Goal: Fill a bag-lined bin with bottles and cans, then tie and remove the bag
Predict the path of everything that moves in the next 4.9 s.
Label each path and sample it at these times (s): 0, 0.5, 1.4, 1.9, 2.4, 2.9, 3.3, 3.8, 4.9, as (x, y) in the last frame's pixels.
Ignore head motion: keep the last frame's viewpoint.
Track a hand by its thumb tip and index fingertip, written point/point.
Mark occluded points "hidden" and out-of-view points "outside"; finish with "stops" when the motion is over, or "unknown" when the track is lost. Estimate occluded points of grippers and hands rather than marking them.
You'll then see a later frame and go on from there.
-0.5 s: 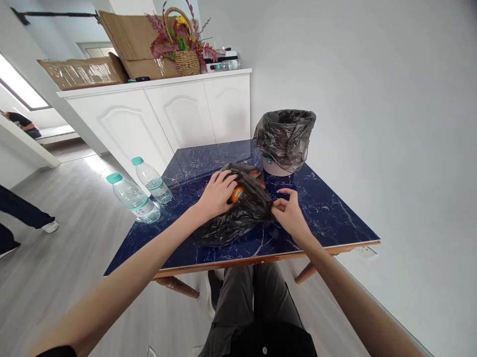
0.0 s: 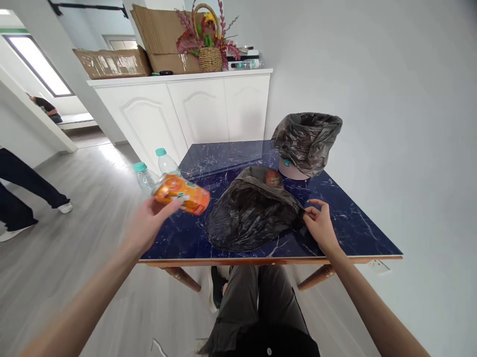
orange soda can: (183, 194) (144, 218) (155, 205) stops
orange soda can: (274, 178) (274, 178) (274, 178) (277, 183) (287, 179) (197, 181) (192, 185) (190, 185) (184, 185)
loose black plastic bag: (252, 210) (253, 213) (260, 207) (278, 198) (271, 206) (274, 208) (272, 210) stops
left hand: (184, 199)/(181, 194) (154, 219)/(143, 217) (253, 211)/(261, 207) (266, 188)/(284, 180) (286, 189)/(283, 178) (205, 182)/(193, 174) (197, 183)/(186, 176) (196, 182)/(186, 176) (244, 196)/(232, 179)
right hand: (300, 213)/(310, 203) (299, 218)/(309, 207) (302, 213)/(310, 203) (328, 202)/(335, 203) (332, 204)/(342, 206) (327, 210)/(340, 209) (325, 210)/(338, 209) (324, 210)/(336, 209) (322, 208)/(329, 206)

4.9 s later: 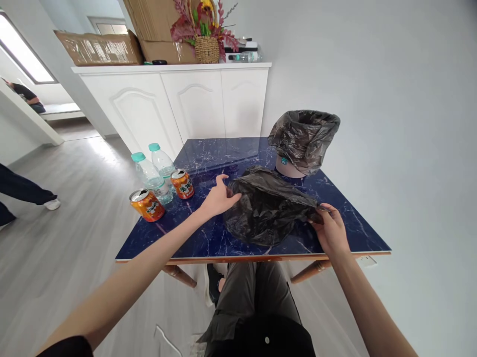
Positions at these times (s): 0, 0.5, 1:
loose black plastic bag: (267, 206) (259, 218) (249, 258)
left hand: (241, 195)/(229, 177) (193, 204)/(198, 202) (177, 221)/(183, 225)
right hand: (317, 207)/(325, 205) (328, 252)/(322, 237) (299, 233)/(286, 231)

